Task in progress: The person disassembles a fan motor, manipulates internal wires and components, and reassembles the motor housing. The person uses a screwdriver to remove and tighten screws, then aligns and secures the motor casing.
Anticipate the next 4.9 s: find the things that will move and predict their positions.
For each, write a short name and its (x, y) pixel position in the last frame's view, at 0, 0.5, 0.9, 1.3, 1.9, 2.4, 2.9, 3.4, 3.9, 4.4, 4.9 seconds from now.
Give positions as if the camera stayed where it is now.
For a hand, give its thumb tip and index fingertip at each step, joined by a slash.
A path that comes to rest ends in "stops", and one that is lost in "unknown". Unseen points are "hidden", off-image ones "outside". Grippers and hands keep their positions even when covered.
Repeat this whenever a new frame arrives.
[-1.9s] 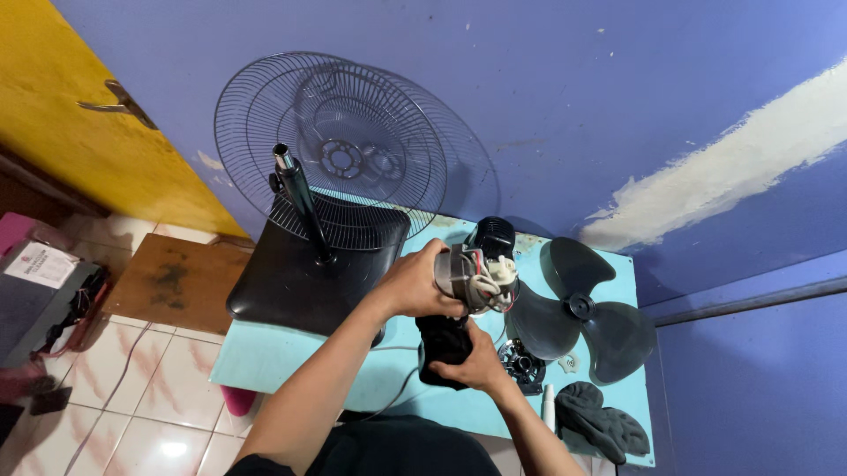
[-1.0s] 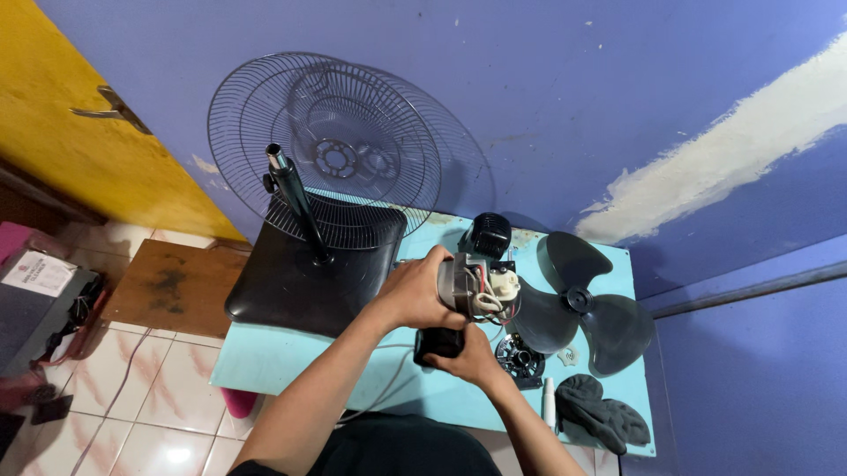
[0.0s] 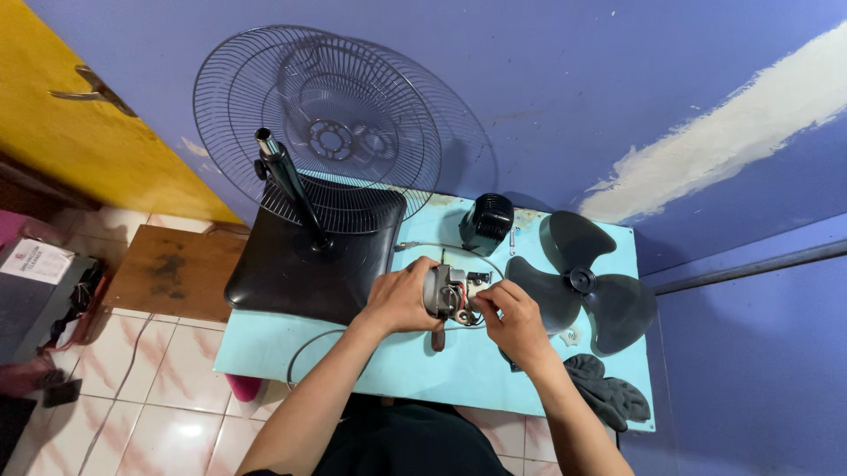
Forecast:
fan motor assembly with black neck and cord: (446, 295) (437, 290) (438, 284) (435, 276) (434, 274) (428, 271) (428, 269) (435, 264) (445, 275) (435, 268) (432, 269)
left hand: (435, 329)/(434, 268) (429, 326)/(428, 266) (428, 314)/(424, 254) (429, 304)/(419, 249) (428, 301)/(417, 248) (426, 299)/(412, 246) (432, 295)/(412, 243) (436, 290)/(420, 245) (447, 303)/(428, 247) (449, 282)/(406, 255) (442, 286)/(415, 258)
right hand: (478, 299)/(481, 295) (471, 293)/(473, 289) (482, 296)/(490, 278) (434, 332)/(441, 304) (464, 261)/(472, 264) (463, 260)/(466, 264) (424, 346)/(435, 300) (433, 342)/(446, 309) (442, 337)/(454, 293) (422, 349)/(447, 303) (418, 342)/(438, 308)

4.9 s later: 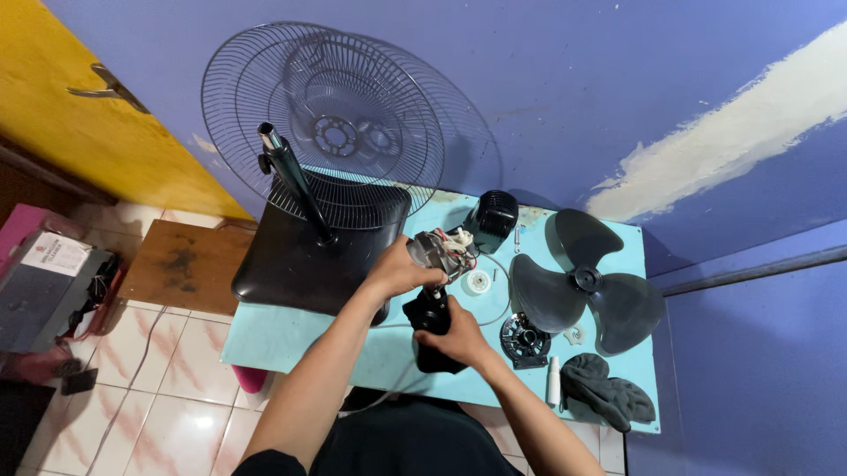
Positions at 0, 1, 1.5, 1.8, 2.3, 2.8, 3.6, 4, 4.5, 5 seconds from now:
fan motor assembly with black neck and cord: (434, 264) (444, 275) (444, 273) (437, 264) (443, 259) (451, 265) (439, 267) (441, 275) stops
left hand: (442, 281)/(417, 253) (442, 304)/(425, 248) (440, 304)/(424, 247) (439, 292)/(417, 240) (440, 283)/(427, 238) (448, 292)/(430, 240) (441, 297)/(420, 244) (447, 305)/(420, 250) (431, 329)/(423, 250) (416, 317)/(405, 294)
right hand: (418, 337)/(440, 305) (475, 269)/(481, 266) (475, 269)/(482, 266) (455, 302)/(472, 283) (433, 332)/(445, 306) (432, 338)/(442, 309) (478, 271)/(481, 254) (473, 271)/(477, 265) (482, 267)/(486, 261) (483, 266)/(487, 262)

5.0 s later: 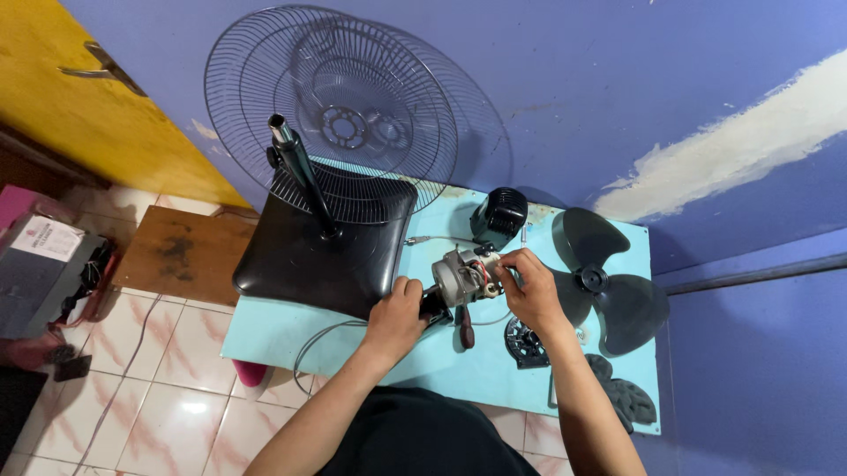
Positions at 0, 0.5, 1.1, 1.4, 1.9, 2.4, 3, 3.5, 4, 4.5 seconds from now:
fan motor assembly with black neck and cord: (455, 282) (454, 283) (456, 273) (461, 267) (454, 281) (442, 287) (438, 284) stops
left hand: (427, 318)/(416, 295) (423, 318)/(414, 302) (434, 317)/(421, 300) (451, 303)/(434, 296) (456, 293)/(450, 286) (441, 290)/(440, 280) (439, 290)/(438, 277) (434, 284)/(439, 274) (436, 286)/(439, 273) (430, 280)/(432, 275)
right hand: (498, 269)/(503, 265) (495, 266)/(500, 264) (437, 340)/(455, 296) (420, 328)/(444, 286) (427, 363)/(432, 323) (421, 366)/(423, 332) (423, 366)/(422, 331) (424, 364)/(440, 327) (430, 349)/(440, 319) (442, 287)/(445, 277)

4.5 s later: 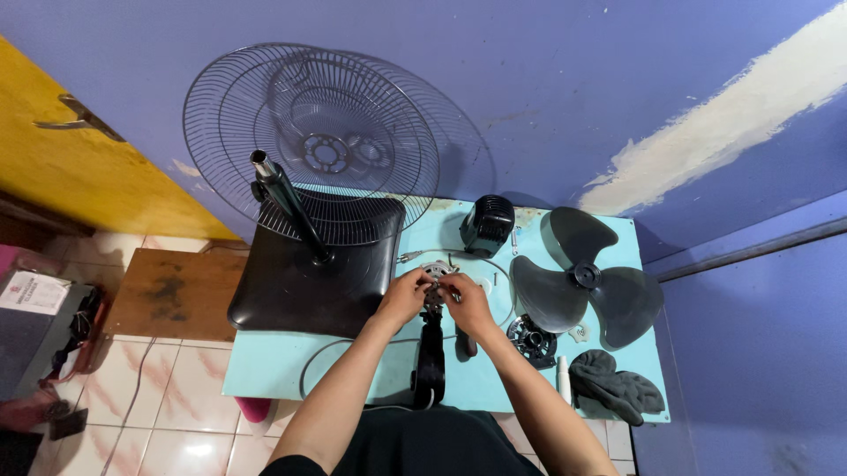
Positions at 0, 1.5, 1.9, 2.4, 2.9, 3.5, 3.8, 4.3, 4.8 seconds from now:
left hand: (428, 286)/(430, 282) (430, 294)/(424, 265) (433, 297)/(423, 261) (433, 300)/(421, 260) (432, 302)/(418, 263) (425, 313)/(408, 277) (407, 317)/(402, 320) (423, 358)/(414, 365) (468, 416)/(460, 414)
right hand: (441, 292)/(442, 282) (461, 298)/(461, 292) (479, 314)/(481, 309) (485, 325)/(487, 320) (419, 334)/(444, 309) (414, 334)/(447, 309) (421, 338)/(455, 317) (452, 367)/(476, 347) (505, 423)/(523, 401)

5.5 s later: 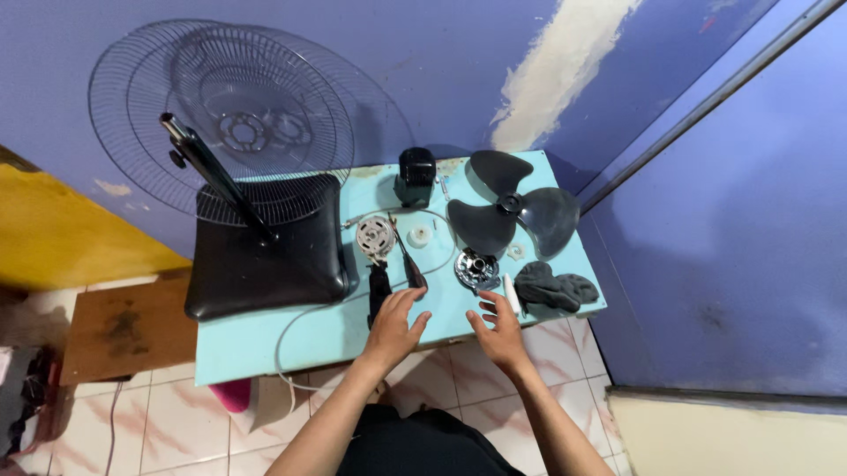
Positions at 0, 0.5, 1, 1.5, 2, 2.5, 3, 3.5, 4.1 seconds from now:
fan motor assembly with black neck and cord: (376, 243) (376, 243) (376, 243) (383, 230) (381, 227) (377, 228) (379, 224) (403, 227) (412, 216)
left hand: (427, 314)/(422, 290) (412, 276)/(409, 266) (400, 239)/(373, 240) (408, 228)/(365, 231) (406, 223)/(366, 231) (399, 221)/(364, 228) (393, 223)/(373, 228) (402, 245)/(388, 208) (404, 237)/(403, 202)
right hand: (468, 312)/(479, 291) (456, 286)/(464, 269) (462, 261)/(465, 253) (446, 258)/(446, 249) (436, 270)/(437, 262) (430, 274)/(432, 267) (427, 276)/(430, 266) (424, 248)/(438, 188) (419, 233)/(425, 190)

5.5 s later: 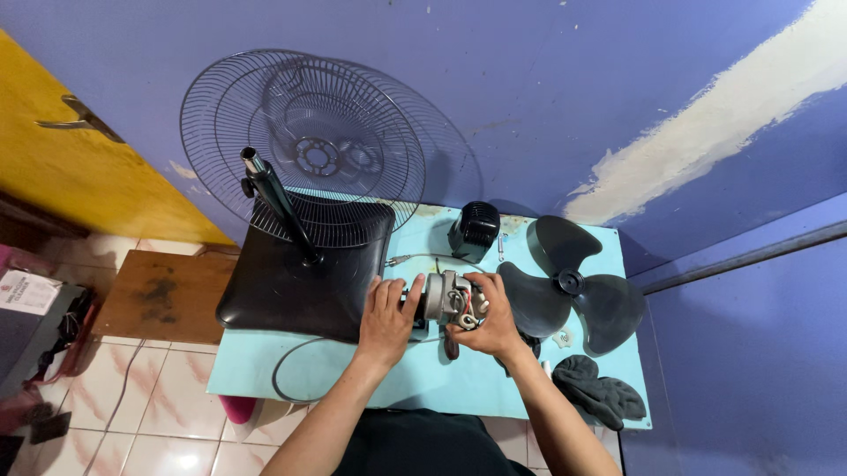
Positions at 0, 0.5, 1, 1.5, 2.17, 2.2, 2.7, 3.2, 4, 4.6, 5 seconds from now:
fan motor assembly with black neck and cord: (445, 299) (434, 292) (427, 288) (430, 284) (427, 280) (427, 280) (424, 279) (423, 278) (427, 280) stops
black vented motor cover: (476, 229) (476, 229) (478, 233) (524, 248) (522, 295) (524, 298) (519, 311) (538, 317) (493, 315) (511, 300) (502, 291)
left hand: (401, 310)/(413, 278) (397, 308)/(400, 289) (390, 307)/(395, 286) (388, 299)/(396, 280) (398, 300)/(398, 275) stops
right hand: (450, 326)/(464, 276) (489, 256)/(501, 240) (463, 234)/(503, 215) (545, 281)/(558, 242) (559, 332)/(544, 284) (561, 331)/(544, 289) (564, 342)/(543, 303) (574, 336)/(550, 302) (521, 330)/(486, 326) (543, 333)/(527, 303) (525, 334)/(527, 274)

